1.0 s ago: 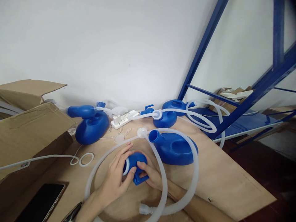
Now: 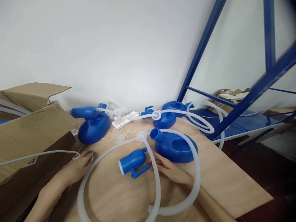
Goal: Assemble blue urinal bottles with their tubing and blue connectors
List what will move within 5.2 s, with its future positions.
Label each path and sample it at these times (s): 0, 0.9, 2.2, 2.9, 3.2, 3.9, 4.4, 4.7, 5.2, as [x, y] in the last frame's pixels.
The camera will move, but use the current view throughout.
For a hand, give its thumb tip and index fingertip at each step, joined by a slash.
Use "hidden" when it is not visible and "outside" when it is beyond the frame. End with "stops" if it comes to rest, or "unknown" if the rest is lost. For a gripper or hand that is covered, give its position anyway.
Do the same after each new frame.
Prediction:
small blue urinal cup with handle: [133, 161] [133, 161] [133, 161] [133, 161] [133, 161] [133, 161] [133, 161] [128, 167] [134, 170]
large blue urinal bottle: [175, 147] [168, 149] [166, 152] [169, 148] [169, 148] [166, 151] [171, 146] stops
white plastic ring: [121, 167] [121, 167] [121, 167] [121, 167] [121, 167] [121, 167] [121, 167] [120, 177] hidden
white plastic ring: [89, 157] [148, 135] hidden [150, 133] stops
translucent lid with strap: [120, 139] [120, 139] [120, 139] [117, 141] [119, 140] [133, 134] [120, 149] [112, 169] [123, 175]
left hand: [91, 159]/[95, 155] [149, 137]/[149, 130] [158, 140]/[162, 134] [119, 147]/[123, 139] [123, 144]/[120, 135] [138, 132]/[136, 128] [124, 154]/[127, 141] [119, 171]/[118, 160] [127, 185]/[129, 164]
right hand: [152, 165]/[147, 152] [179, 137]/[173, 136] [178, 138]/[172, 142] [182, 136]/[176, 135] [182, 136]/[175, 135] [179, 138]/[173, 137] [172, 151]/[164, 145] [134, 186]/[126, 160] [138, 185]/[131, 159]

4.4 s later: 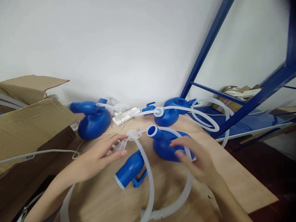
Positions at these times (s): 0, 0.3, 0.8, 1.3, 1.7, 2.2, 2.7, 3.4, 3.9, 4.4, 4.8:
small blue urinal cup with handle: [130, 169] [128, 164] [135, 169] [141, 172] [137, 167] [142, 167] [141, 167] [132, 156] [111, 142] [114, 160] [112, 160]
white plastic ring: [119, 182] [119, 175] hidden hidden hidden hidden hidden hidden hidden hidden hidden
translucent lid with strap: [120, 147] [111, 166] [123, 173] [128, 172] [127, 167] [134, 164] [136, 158] [121, 145] [97, 136] [101, 153] [97, 153]
long translucent tube with end cap: [149, 171] [149, 171] [149, 171] [149, 171] [149, 171] [149, 171] [149, 171] [149, 171] [146, 154] [151, 155] [154, 148]
metal hose clamp: [161, 215] [161, 215] [161, 215] [161, 215] [161, 215] [161, 215] [161, 215] [161, 215] [156, 193] [152, 176] [149, 170]
left hand: [123, 151]/[128, 138] [118, 168]/[118, 157] [126, 183]/[129, 162] [134, 178]/[137, 159] [130, 166]/[139, 156] [137, 163]/[146, 155] [139, 165]/[144, 160] [127, 142]/[133, 134] [105, 129]/[105, 128] [108, 147]/[111, 147] [102, 147]/[106, 145]
right hand: [174, 149]/[166, 143] [134, 182]/[126, 157] [138, 183]/[131, 156] [145, 165]/[135, 156] [147, 150]/[136, 148] [147, 152]/[139, 146] [145, 154]/[139, 148] [147, 150]/[141, 139] outside/[139, 194] [155, 172]/[143, 164] [153, 168]/[140, 159]

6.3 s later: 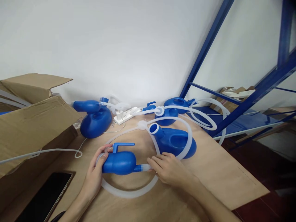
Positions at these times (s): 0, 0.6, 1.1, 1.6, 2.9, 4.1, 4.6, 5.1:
small blue urinal cup with handle: [119, 163] [120, 164] [121, 171] [122, 166] [123, 169] stops
translucent lid with strap: [100, 160] [102, 160] [101, 167] [102, 165] [103, 170] stops
long translucent tube with end cap: [157, 147] [157, 148] [156, 150] [155, 147] [156, 152] stops
left hand: [107, 150]/[110, 146] [105, 150]/[110, 149] [114, 159]/[113, 152] [116, 158]/[111, 148] [115, 163]/[111, 152] [118, 168]/[110, 156] [117, 165]/[109, 153] [117, 165]/[111, 152]
right hand: [150, 164]/[149, 163] [141, 171]/[144, 166] [137, 186]/[143, 176] [147, 176]/[143, 165] [151, 176]/[148, 173] [153, 177]/[148, 175] [152, 172]/[145, 170] [159, 171]/[144, 175]

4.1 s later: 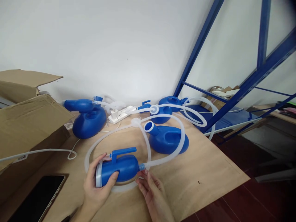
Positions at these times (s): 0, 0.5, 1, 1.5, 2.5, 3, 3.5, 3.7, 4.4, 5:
translucent lid with strap: [99, 173] [98, 172] [99, 171] [99, 171] [100, 172] [100, 172] [101, 171] [101, 171] [102, 170] [102, 167]
left hand: [114, 167]/[105, 155] [113, 164]/[105, 153] [113, 164]/[106, 152] [113, 164]/[107, 152] [113, 164]/[108, 152] [114, 165]/[107, 153] [114, 164]/[108, 153] [114, 164]/[108, 152] [115, 164]/[109, 152] [115, 159]/[110, 151]
right hand: [149, 173]/[144, 172] [148, 169]/[141, 168] [154, 167]/[140, 172] [148, 171]/[136, 178] [144, 171]/[141, 184] [144, 172]/[139, 180] [145, 171]/[138, 179] [145, 171]/[140, 180] [143, 171]/[140, 184] [141, 171]/[138, 185]

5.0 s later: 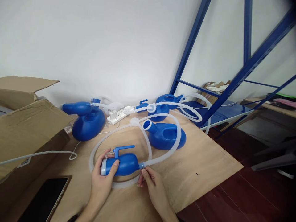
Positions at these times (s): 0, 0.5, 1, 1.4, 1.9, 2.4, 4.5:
small blue urinal cup with handle: [122, 165] [121, 164] [118, 160] [114, 163] [127, 176] stops
translucent lid with strap: [104, 166] [103, 165] [102, 156] [101, 155] [95, 161] hidden hidden
long translucent tube with end cap: [149, 148] [149, 148] [144, 147] [144, 147] [141, 148] [133, 154] [147, 151]
metal hose clamp: [143, 165] [142, 165] [136, 185] stops
left hand: [116, 158]/[111, 151] [116, 157]/[111, 150] [111, 150]/[106, 143] [104, 148]/[107, 142] [136, 127]/[133, 121] [136, 124]/[138, 118] [154, 123]/[153, 128]
right hand: [142, 167]/[139, 180] [141, 167]/[137, 177] [171, 146]/[169, 142] [173, 132]/[172, 123] [162, 127]/[158, 122] [160, 130]/[158, 124] unknown

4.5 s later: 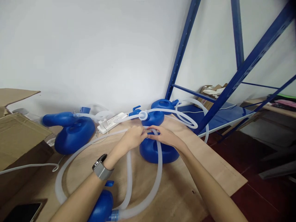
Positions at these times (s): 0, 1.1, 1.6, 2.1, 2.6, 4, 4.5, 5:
small blue urinal cup with handle: [103, 206] [103, 206] [103, 206] [103, 206] [103, 206] [91, 186] [68, 174] [72, 190]
large blue urinal bottle: hidden [158, 151] [158, 151] [158, 151] [157, 151] [162, 149] [161, 149] [179, 144]
long translucent tube with end cap: [129, 171] [132, 170] [133, 170] [132, 171] [133, 171] [129, 176] [124, 179] [142, 160]
metal hose clamp: [117, 215] [117, 215] [117, 215] [117, 215] [117, 215] [110, 191] [89, 168] [101, 191]
left hand: [144, 133]/[142, 139] [144, 134]/[140, 137] [143, 134]/[140, 136] [144, 135]/[140, 136] [143, 134]/[140, 136] [87, 193]/[97, 159] [75, 186]/[66, 151] [81, 200]/[78, 163]

